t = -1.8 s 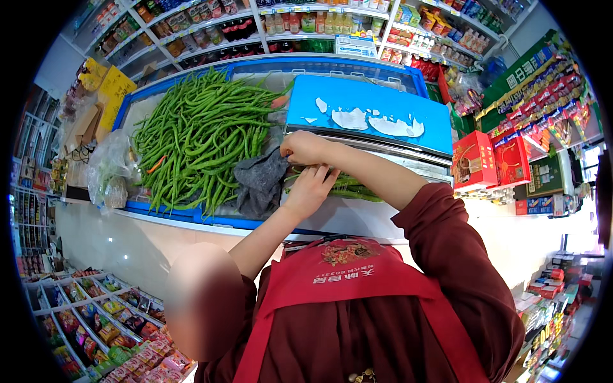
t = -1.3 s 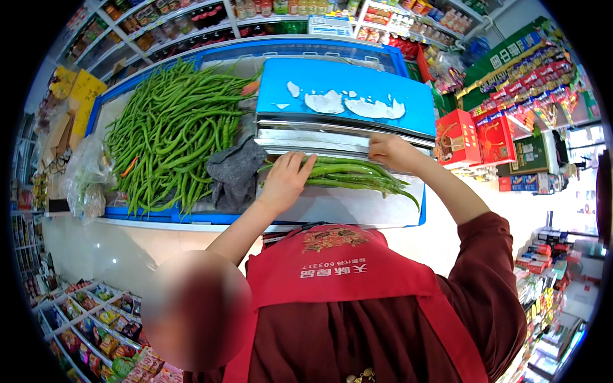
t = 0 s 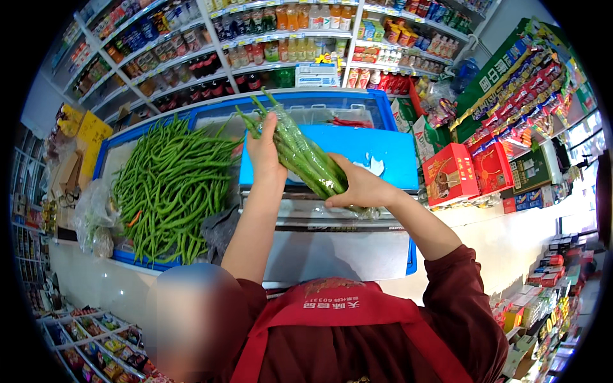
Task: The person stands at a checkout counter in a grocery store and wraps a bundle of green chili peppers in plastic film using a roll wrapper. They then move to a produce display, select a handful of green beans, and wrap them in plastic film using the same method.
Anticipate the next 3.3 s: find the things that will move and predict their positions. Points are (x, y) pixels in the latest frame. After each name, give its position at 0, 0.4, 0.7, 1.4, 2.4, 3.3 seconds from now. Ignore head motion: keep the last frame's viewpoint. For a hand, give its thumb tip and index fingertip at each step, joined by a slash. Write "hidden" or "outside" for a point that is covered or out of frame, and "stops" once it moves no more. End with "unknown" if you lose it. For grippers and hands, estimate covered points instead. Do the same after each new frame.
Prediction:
film-wrapped bundle of green chili peppers: (305, 159) (369, 78) (373, 114) (366, 107) stops
dark gray cloth: (220, 233) (220, 233) (220, 233) (220, 233) (214, 246) (199, 244)
left hand: (272, 115)/(272, 113) (231, 161)/(229, 157) (231, 197)/(231, 193) (268, 204)/(261, 206) (206, 256)/(209, 252) (104, 234)/(106, 236)
right hand: (330, 199)/(327, 155) (389, 108)/(391, 84) (378, 128)/(383, 115) (398, 185)/(400, 185) (205, 222)/(205, 215) (203, 231)/(200, 216)

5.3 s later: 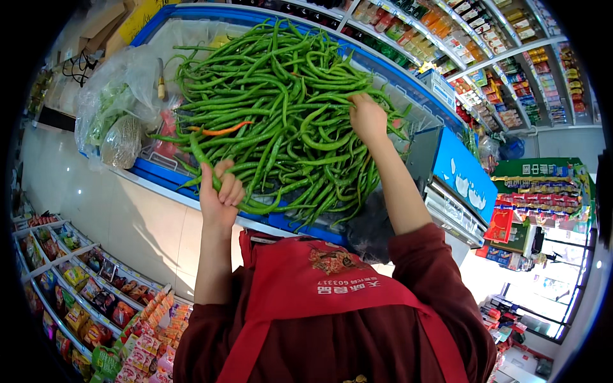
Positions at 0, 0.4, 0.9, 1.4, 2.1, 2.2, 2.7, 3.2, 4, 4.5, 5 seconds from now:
dark gray cloth: (372, 228) (372, 228) (372, 228) (372, 228) (372, 228) (372, 228) (372, 228) (372, 228) (372, 228) (372, 228) (438, 246)
handful of long green chili peppers: (225, 190) (237, 192) (300, 195) (292, 148) (288, 181) (286, 178) (290, 178) (299, 161) (281, 155) (317, 144) (347, 156)
left hand: (204, 163)/(229, 162) (232, 165)/(244, 164) (313, 161)/(329, 171) (295, 133)/(308, 138) (277, 141)/(281, 157) (272, 139)/(277, 155) (281, 148)/(297, 149) (286, 134)/(314, 126) (277, 123)/(292, 117) (318, 116)/(329, 117) (359, 154)/(365, 147)
right hand: (353, 107)/(352, 100) (380, 141)/(380, 131) (373, 173)/(366, 160) (325, 167)/(326, 154) (351, 114)/(352, 112) (348, 108)/(348, 99) (390, 122)/(395, 108) (356, 202)/(346, 195) (364, 176)/(348, 168) (402, 201)/(400, 196) (433, 218)/(434, 223)

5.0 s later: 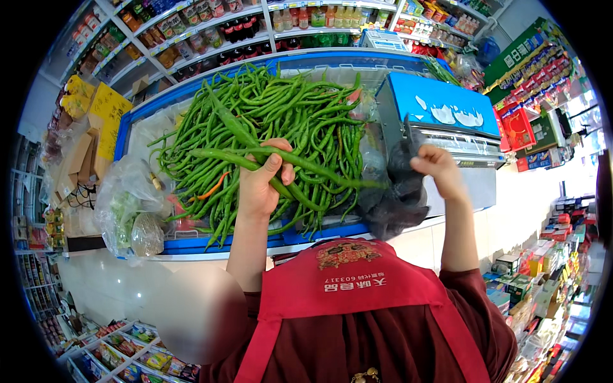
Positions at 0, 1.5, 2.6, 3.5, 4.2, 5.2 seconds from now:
dark gray cloth: (397, 190) (339, 170) (323, 179) (276, 170) stops
handful of long green chili peppers: (268, 163) (262, 157) (251, 168) (263, 223) (269, 197) (262, 206)
left hand: (273, 156)/(282, 146) (255, 134)/(261, 130) (231, 137)/(241, 138) (237, 206)/(245, 205) (242, 179)/(262, 165) (246, 189)/(249, 185)
right hand: (413, 162)/(420, 166) (356, 186)/(343, 178) (349, 163)/(347, 146) (304, 101)/(297, 97) (286, 195)/(264, 195) (287, 195)/(283, 189)

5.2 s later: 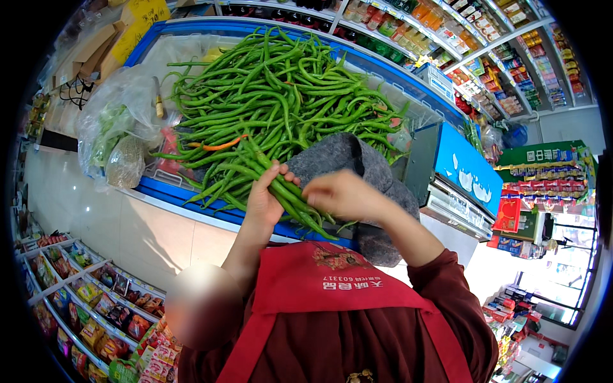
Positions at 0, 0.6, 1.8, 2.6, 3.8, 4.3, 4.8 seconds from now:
handful of long green chili peppers: (283, 191) (276, 192) (297, 182) (246, 189) (235, 180) (223, 176) (216, 179)
long straight green chili pepper: hidden hidden hidden hidden hidden (209, 123) (241, 141)
left hand: (275, 167)/(277, 163) (260, 162)/(264, 159) (303, 177)/(312, 162) (258, 196)/(268, 172) (212, 167)/(222, 153) (189, 170)/(210, 152) (185, 167)/(196, 151)
right hand: (316, 193)/(313, 184) (353, 154)/(349, 151) (355, 213)/(350, 201) (400, 215)/(410, 211) (255, 100)/(253, 93) (261, 124)/(261, 123) (313, 155)/(306, 159)

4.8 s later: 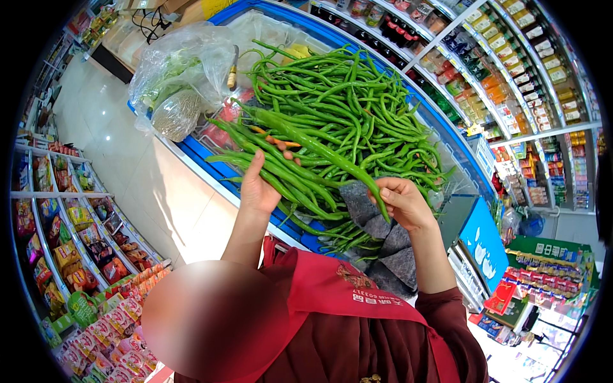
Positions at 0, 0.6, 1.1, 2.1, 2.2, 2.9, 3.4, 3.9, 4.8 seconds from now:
handful of long green chili peppers: (283, 174) (296, 179) (290, 181) (293, 186) (300, 185) (287, 197) (259, 202) (265, 192) (300, 212)
long straight green chili pepper: (321, 150) (322, 177) (351, 161) hidden hidden hidden hidden hidden hidden
thick long green chili pepper: hidden hidden hidden hidden hidden hidden hidden (384, 96) (337, 168)
left hand: (258, 150)/(272, 139) (287, 159)/(296, 139) (279, 162)/(285, 148) (277, 165)/(290, 156) (288, 164)/(301, 155) (271, 170)/(284, 162) (233, 178)/(245, 167) (242, 170)/(253, 159) (288, 180)/(305, 172)
right hand: (382, 191)/(371, 191) (395, 240)/(389, 233) (392, 226)/(390, 218) (435, 152)/(434, 149) (434, 154)/(432, 149) (442, 149)/(446, 135) (318, 136)/(317, 130) (388, 120)/(384, 118) (346, 199)/(336, 170)

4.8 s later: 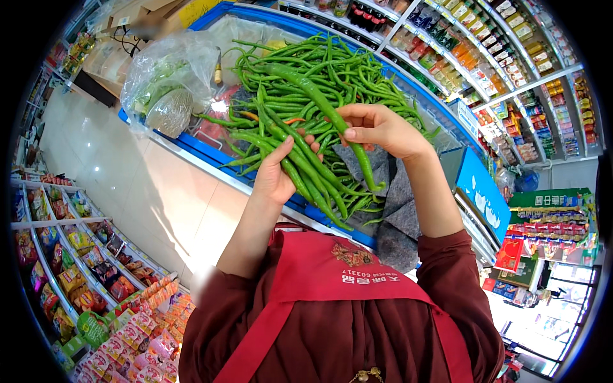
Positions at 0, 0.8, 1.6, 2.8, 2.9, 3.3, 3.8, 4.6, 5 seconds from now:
dark gray cloth: (393, 206) (391, 198) (391, 271) (423, 194) (423, 194) (423, 194) (423, 194) (413, 221) (417, 205)
handful of long green chili peppers: (302, 168) (329, 214) (290, 255) (204, 167) (209, 163) (253, 156) (298, 135) (392, 175) (409, 185)
long arched green chili pepper: hidden hidden hidden (327, 167) (353, 159) (371, 150) (371, 116) hidden hidden
left hand: (287, 138)/(302, 130) (329, 201)/(340, 186) (252, 230)/(276, 227) (165, 140)/(192, 131) (169, 138)/(199, 129) (212, 120)/(252, 119) (315, 158)/(323, 132) (359, 198)/(390, 196) (387, 209)/(407, 198)
right hand: (343, 136)/(329, 119) (399, 216)/(407, 204) (422, 278)/(424, 268) (342, 183)/(342, 187) (364, 180)/(358, 185) (388, 184)/(370, 186) (370, 171)/(373, 163) (440, 231)/(431, 218) (443, 216)/(438, 196)

